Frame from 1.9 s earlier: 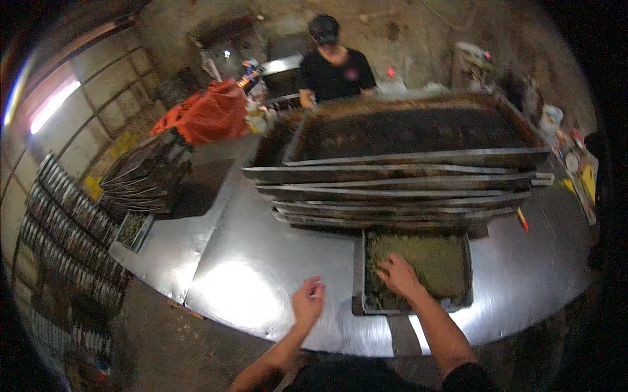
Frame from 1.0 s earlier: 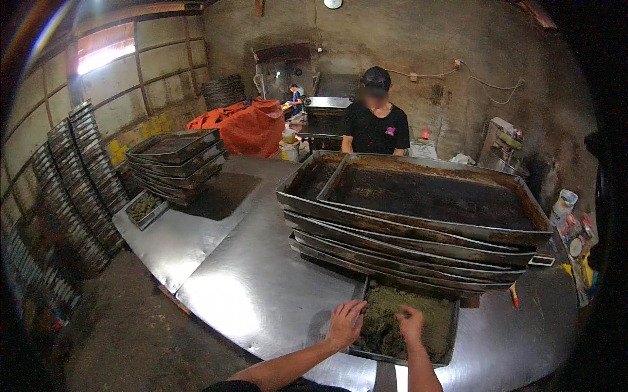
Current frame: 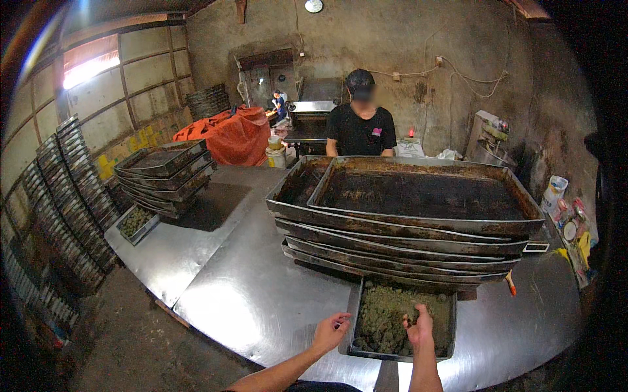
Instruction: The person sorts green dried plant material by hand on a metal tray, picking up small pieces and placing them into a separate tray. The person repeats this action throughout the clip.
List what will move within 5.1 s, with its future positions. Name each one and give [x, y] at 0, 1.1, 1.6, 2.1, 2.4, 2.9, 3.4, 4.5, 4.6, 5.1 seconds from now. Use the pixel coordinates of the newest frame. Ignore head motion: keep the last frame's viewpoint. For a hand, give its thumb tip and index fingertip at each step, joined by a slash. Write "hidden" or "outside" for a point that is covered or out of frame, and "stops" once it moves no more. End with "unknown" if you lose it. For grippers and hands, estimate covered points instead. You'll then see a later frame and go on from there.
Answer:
green plant material ball: [412, 318] [420, 317] [418, 321] [405, 317] [397, 313] [406, 320] [412, 320] hidden hidden hidden
green plant material ball: hidden hidden hidden hidden hidden hidden [394, 319] [370, 318] stops
left hand: [348, 323]/[348, 316] [355, 319]/[358, 315] [360, 319]/[361, 315] [380, 310]/[381, 308] [400, 309]/[402, 304] [404, 312]/[405, 309] [397, 301]/[399, 309] [368, 296]/[374, 318] [373, 296]/[375, 318] [387, 296]/[386, 315]
right hand: [417, 307]/[414, 302] [427, 300]/[421, 304] [426, 298]/[421, 309] [420, 300]/[418, 313] [393, 320]/[399, 305] [402, 324]/[405, 307] [420, 313]/[416, 308] [414, 324]/[414, 313] [414, 323]/[414, 313] [436, 307]/[425, 325]

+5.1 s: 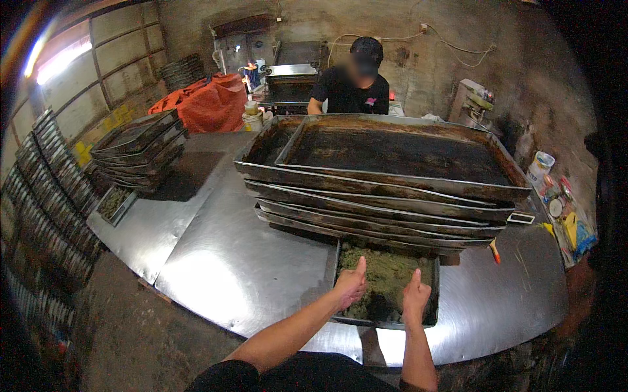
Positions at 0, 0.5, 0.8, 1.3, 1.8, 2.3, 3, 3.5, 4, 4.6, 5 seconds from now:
green plant material ball: [345, 285] [340, 286] [298, 282] [197, 333] [162, 356] [176, 339] hidden hidden hidden hidden hidden
left hand: [364, 259]/[364, 280] [340, 259]/[343, 285] [288, 258]/[303, 274] [182, 319]/[199, 328] [147, 344]/[159, 353] [169, 329]/[178, 332] [114, 190]/[117, 199] [201, 276]/[204, 277] [239, 288]/[241, 288] [258, 286]/[260, 286] [255, 292]/[258, 293]
right hand: [416, 272]/[406, 291] [424, 269]/[416, 286] [399, 256]/[393, 266] [262, 278]/[267, 291] [201, 285]/[208, 295] [126, 206]/[127, 208] [283, 311]/[282, 311] [399, 282]/[420, 274] [348, 276]/[351, 265] [373, 295]/[372, 288] [401, 266]/[396, 268]

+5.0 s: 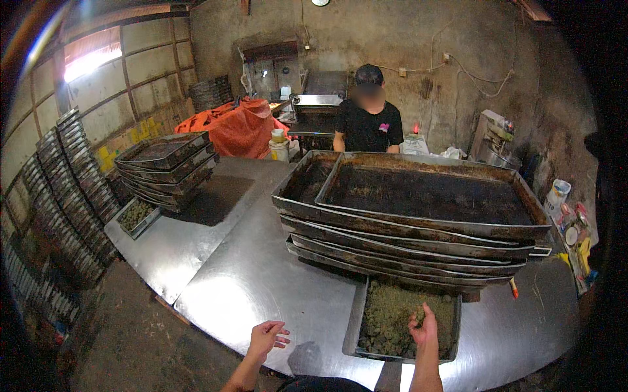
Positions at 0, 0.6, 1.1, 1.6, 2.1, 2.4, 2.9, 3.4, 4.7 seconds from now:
green plant material ball: [419, 317] [419, 319] [414, 327] [420, 325] [427, 322] [428, 325] [431, 329] [407, 322] [426, 328]
left hand: [282, 324]/[284, 325] [299, 321]/[303, 323] [310, 322]/[313, 325] [321, 323]/[324, 325] [341, 320]/[345, 322] [361, 319]/[364, 322] [383, 317]/[385, 321] [404, 319]/[405, 316] [402, 295]/[397, 316]
right hand: [425, 303]/[420, 304] [432, 296]/[424, 307] [416, 315]/[418, 305] [437, 301]/[429, 318] [434, 306]/[429, 312] [435, 302]/[429, 322] [438, 309]/[432, 316] [402, 328]/[411, 311] [432, 316]/[427, 316]

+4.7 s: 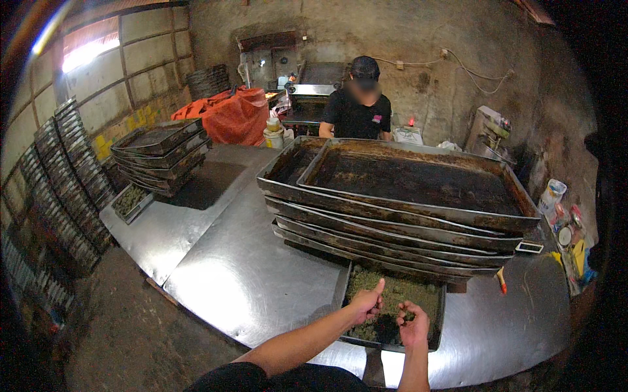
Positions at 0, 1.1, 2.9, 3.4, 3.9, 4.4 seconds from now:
green plant material ball: hidden hidden [213, 342] [200, 375] [192, 333] hidden
left hand: [383, 280]/[379, 301] [375, 275]/[376, 300] [205, 322]/[222, 330] [192, 366]/[200, 366] [199, 329]/[195, 329] [194, 348]/[193, 349]
right hand: [414, 304]/[409, 304] [431, 298]/[421, 315] [304, 285]/[308, 298] [159, 210]/[159, 213] [185, 311]/[189, 321] [224, 299]/[233, 309]

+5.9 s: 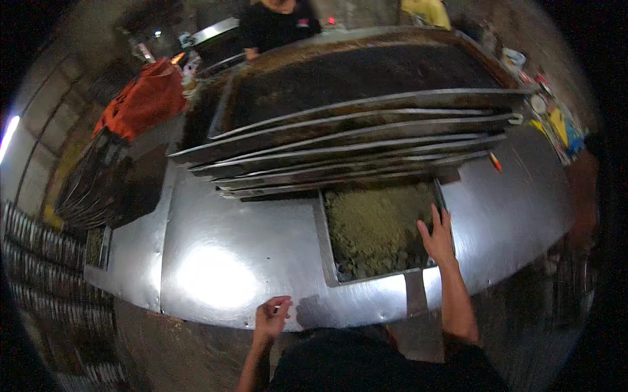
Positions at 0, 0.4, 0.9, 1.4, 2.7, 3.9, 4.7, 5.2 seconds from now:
green plant material ball: hidden hidden hidden [409, 252] hidden [359, 254] hidden hidden
green plant material ball: hidden hidden hidden hidden hidden [255, 331] [220, 367] [210, 367]
left hand: [288, 303]/[289, 301] [299, 320]/[300, 316] [285, 321]/[287, 318] [352, 271]/[351, 258] [331, 232]/[341, 260] [241, 310]/[257, 329] [207, 364]/[219, 360] [205, 349]/[228, 355]
right hand: [421, 224]/[435, 207] [420, 202]/[425, 189] [405, 211]/[400, 222] [411, 235]/[404, 243] [391, 237]/[394, 251] [353, 231]/[352, 245] [152, 348]/[163, 344] [227, 317]/[242, 327]

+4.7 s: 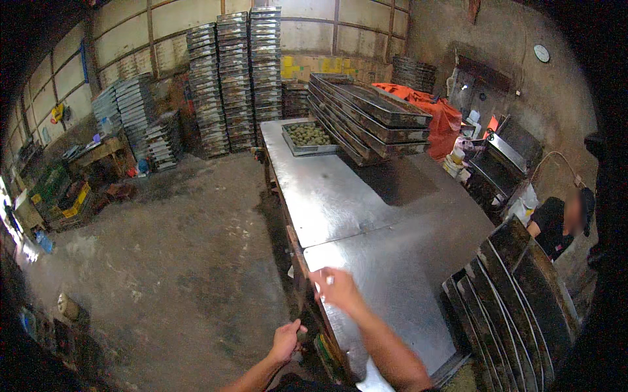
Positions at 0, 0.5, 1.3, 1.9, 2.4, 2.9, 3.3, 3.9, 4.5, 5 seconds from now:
green plant material ball: [300, 334] [301, 327] [302, 314] hidden hidden hidden hidden hidden hidden hidden
left hand: [300, 321]/[307, 331] [333, 326]/[332, 347] [313, 323]/[300, 306] [255, 353]/[253, 352] [250, 354]/[250, 354] [326, 338]/[326, 336] [446, 384]/[450, 380] [432, 390]/[443, 386] [469, 361]/[458, 373] [465, 370]/[454, 381]
right hand: [313, 270]/[316, 277] [363, 331]/[360, 348] [320, 274]/[312, 289] [340, 283]/[340, 293] [313, 253]/[310, 246] [470, 389]/[475, 389] outside outside outside outside/[454, 390]

